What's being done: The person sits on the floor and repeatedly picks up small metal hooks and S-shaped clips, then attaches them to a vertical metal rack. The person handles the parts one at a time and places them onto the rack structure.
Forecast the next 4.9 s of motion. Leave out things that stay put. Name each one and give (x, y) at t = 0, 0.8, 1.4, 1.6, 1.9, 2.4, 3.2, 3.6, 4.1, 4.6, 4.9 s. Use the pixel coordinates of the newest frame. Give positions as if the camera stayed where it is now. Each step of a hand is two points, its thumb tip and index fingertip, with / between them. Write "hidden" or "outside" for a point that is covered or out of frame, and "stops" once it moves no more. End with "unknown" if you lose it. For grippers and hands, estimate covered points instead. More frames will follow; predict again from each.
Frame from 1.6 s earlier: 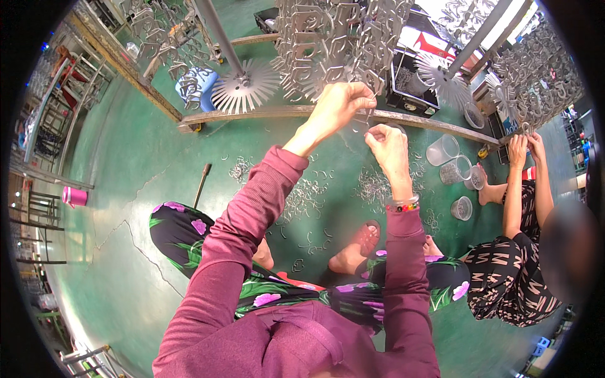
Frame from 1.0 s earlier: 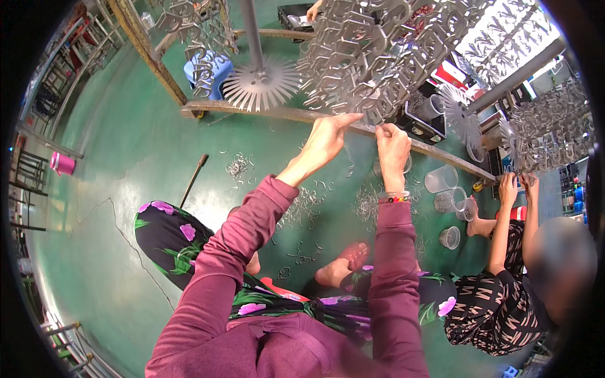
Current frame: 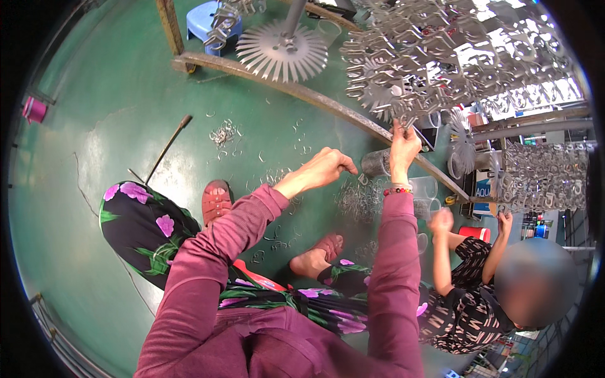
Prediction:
flat silver metal hook: (363, 179) hidden hidden hidden hidden (362, 176) (359, 188) (380, 211) (347, 215) (317, 209) (323, 175)
left hand: (344, 168)/(354, 168) (373, 154)/(375, 143) (388, 133)/(382, 133) (366, 150)/(360, 148) (327, 172)/(322, 172) (313, 194)/(311, 196) (353, 189)/(351, 188) (320, 210)/(317, 210) (277, 184)/(275, 185) (233, 156)/(231, 155) (269, 140)/(268, 138)
right hand: (395, 122)/(396, 124) (390, 125)/(394, 132) (387, 129)/(392, 127) (385, 142)/(392, 137) (379, 169)/(385, 163) (354, 181)/(359, 176) (359, 195)/(362, 188) (385, 217)/(388, 208) (357, 219)/(358, 211) (324, 211)/(325, 205) (332, 181)/(333, 174)

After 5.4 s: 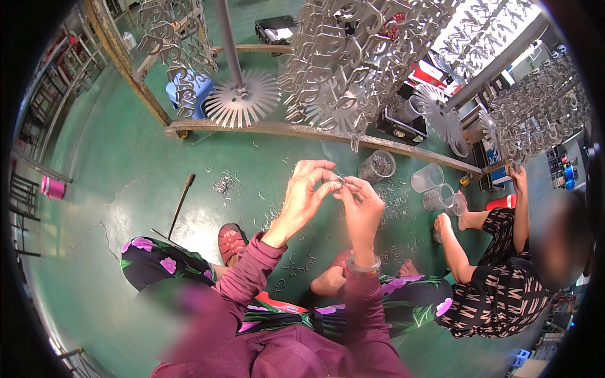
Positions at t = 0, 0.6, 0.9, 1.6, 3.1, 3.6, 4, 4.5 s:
flat silver metal hook: (340, 181) (350, 149) (354, 142) (351, 152) hidden hidden hidden hidden
chain of linked metal hooks: (361, 121) (361, 121) (361, 121) (361, 121) (379, 90) (397, 84) (416, 78) (446, 71)
small S-shaped wire clip: (337, 178) (339, 160) (355, 134) (359, 139) hidden hidden hidden hidden
left hand: (338, 185)/(334, 180) (339, 162)/(338, 161) (351, 139)/(350, 136) (356, 141)/(351, 137) (335, 131)/(328, 127) (329, 128)/(322, 126) (339, 120)/(329, 117) outside
right hand: (343, 186)/(345, 178) (360, 140)/(371, 144) (364, 124)/(375, 126) (365, 144)/(372, 143) (366, 107)/(382, 109) (382, 118)/(393, 123) (376, 122)/(390, 127) (385, 127)/(402, 129)

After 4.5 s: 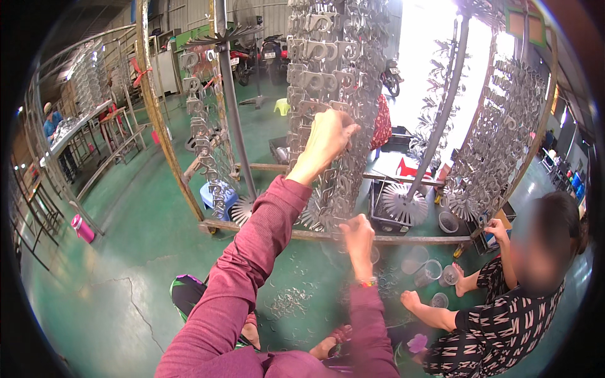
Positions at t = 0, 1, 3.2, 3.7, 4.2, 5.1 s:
flat silver metal hook: hidden (315, 249) (349, 285) (333, 279) (316, 272) (311, 269)
chain of linked metal hooks: (344, 184) (323, 214) (367, 266) (348, 264) (328, 261) (313, 240)
small S-shaped wire clip: hidden hidden hidden hidden (237, 262) (330, 221)
left hand: (358, 130)/(351, 130) (351, 164)/(352, 164) (244, 284)/(241, 283) (243, 281)/(242, 277) (245, 270)/(245, 268) (331, 234)/(329, 227)
right hand: (343, 223)/(355, 222) (358, 178)/(375, 188) (421, 248)/(424, 238) unknown

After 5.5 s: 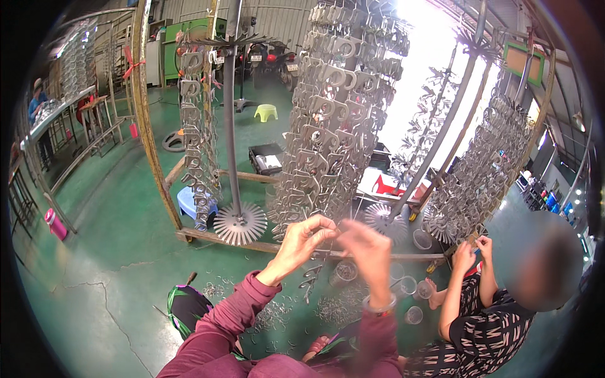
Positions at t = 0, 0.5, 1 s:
flat silver metal hook: (307, 291) (319, 277) hidden
chain of linked metal hooks: (317, 265) (343, 218) (352, 208)
small S-shaped wire clip: (337, 230) (369, 141) (378, 151)
left hand: (335, 234)/(336, 231) (355, 182)/(354, 180) (370, 163)/(367, 161)
right hand: (349, 233)/(350, 222) (371, 144)/(380, 142) (379, 151)/(389, 147)

